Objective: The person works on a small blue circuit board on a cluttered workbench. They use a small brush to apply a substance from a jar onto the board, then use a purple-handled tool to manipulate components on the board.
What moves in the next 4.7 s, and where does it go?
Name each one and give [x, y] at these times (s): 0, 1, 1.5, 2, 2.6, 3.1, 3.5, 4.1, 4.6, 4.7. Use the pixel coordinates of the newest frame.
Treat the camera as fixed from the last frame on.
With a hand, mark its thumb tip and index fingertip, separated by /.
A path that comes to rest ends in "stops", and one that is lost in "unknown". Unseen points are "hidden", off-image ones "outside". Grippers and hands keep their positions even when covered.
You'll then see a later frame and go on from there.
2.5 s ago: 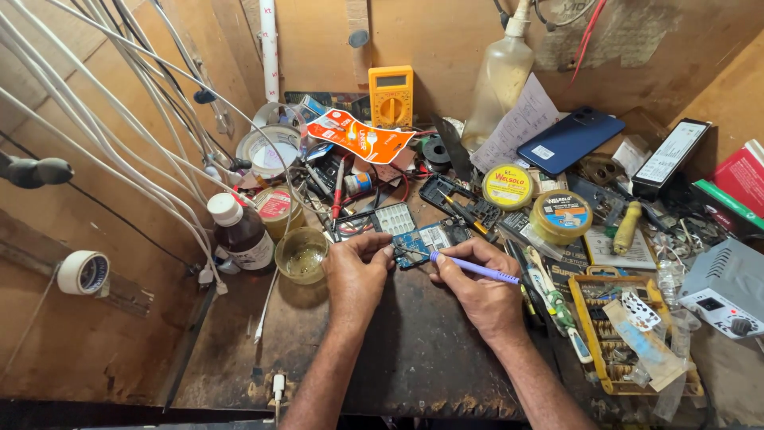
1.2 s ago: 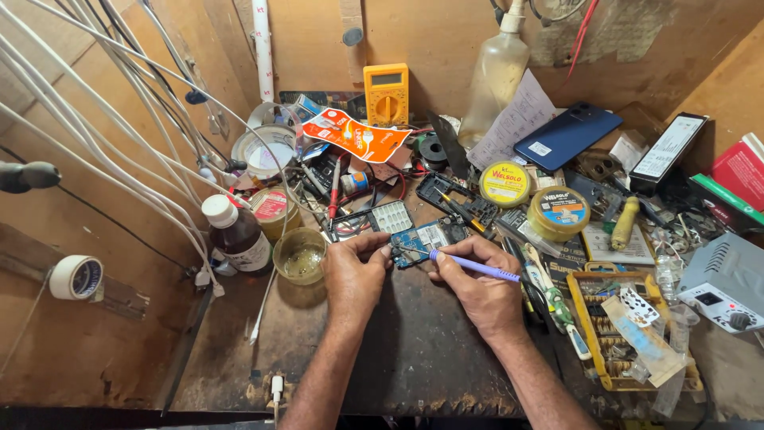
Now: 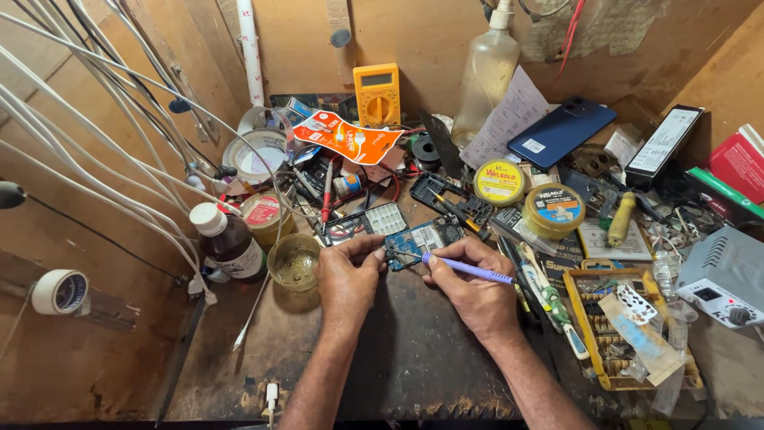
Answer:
small blue circuit board: [420, 244] [421, 244] [421, 243] [421, 242] [422, 243] [421, 243] [422, 243] [420, 243] [417, 241] [400, 239]
purple-handled soldering iron: [457, 266] [458, 265] [458, 265] [459, 265] [459, 265] [458, 265] [458, 265] [475, 258] [526, 266] [534, 264]
left hand: [379, 249]/[381, 235] [380, 250]/[382, 236] [381, 250]/[381, 236] [381, 249]/[382, 235] [381, 249]/[382, 235] [381, 249]/[382, 235] [381, 249]/[382, 235] [379, 250]/[380, 236] [398, 236]/[380, 217] [379, 218]/[362, 199]
right hand: [433, 259]/[432, 258] [433, 259]/[431, 258] [435, 259]/[433, 258] [435, 259]/[433, 258] [436, 258]/[434, 256] [435, 258]/[432, 257] [434, 258]/[432, 257] [451, 250]/[449, 247] [502, 240]/[502, 234] [514, 239]/[514, 233]

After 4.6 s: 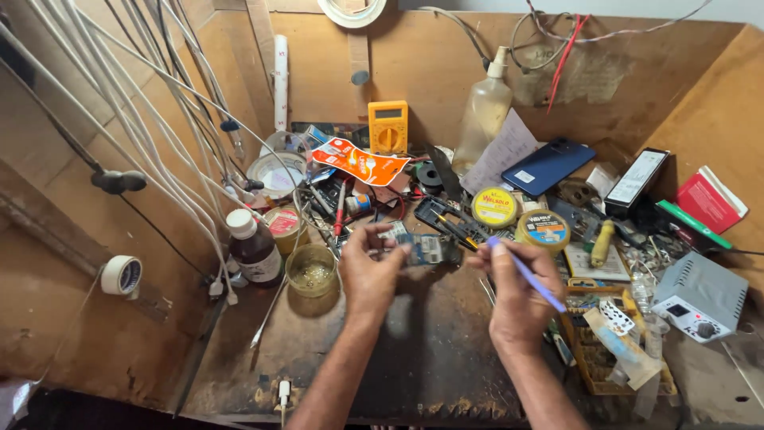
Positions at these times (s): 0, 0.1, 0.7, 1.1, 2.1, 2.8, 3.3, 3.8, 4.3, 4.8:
small blue circuit board: [424, 250] [410, 245] [416, 273] [403, 264] stops
purple-handled soldering iron: [521, 269] [527, 267] [498, 284] [487, 278] [479, 286] [479, 289] [476, 281] stops
left hand: [407, 245]/[391, 228] [392, 226]/[377, 209] [422, 247]/[415, 219] [401, 286]/[383, 252] [399, 285]/[382, 256] [399, 289]/[383, 262] [400, 285]/[384, 256] stops
right hand: [500, 246]/[499, 242] [509, 246]/[510, 240] [479, 268]/[474, 257] [464, 268]/[468, 252] [455, 272]/[458, 268] [458, 275]/[461, 272] [454, 269]/[456, 267] stops

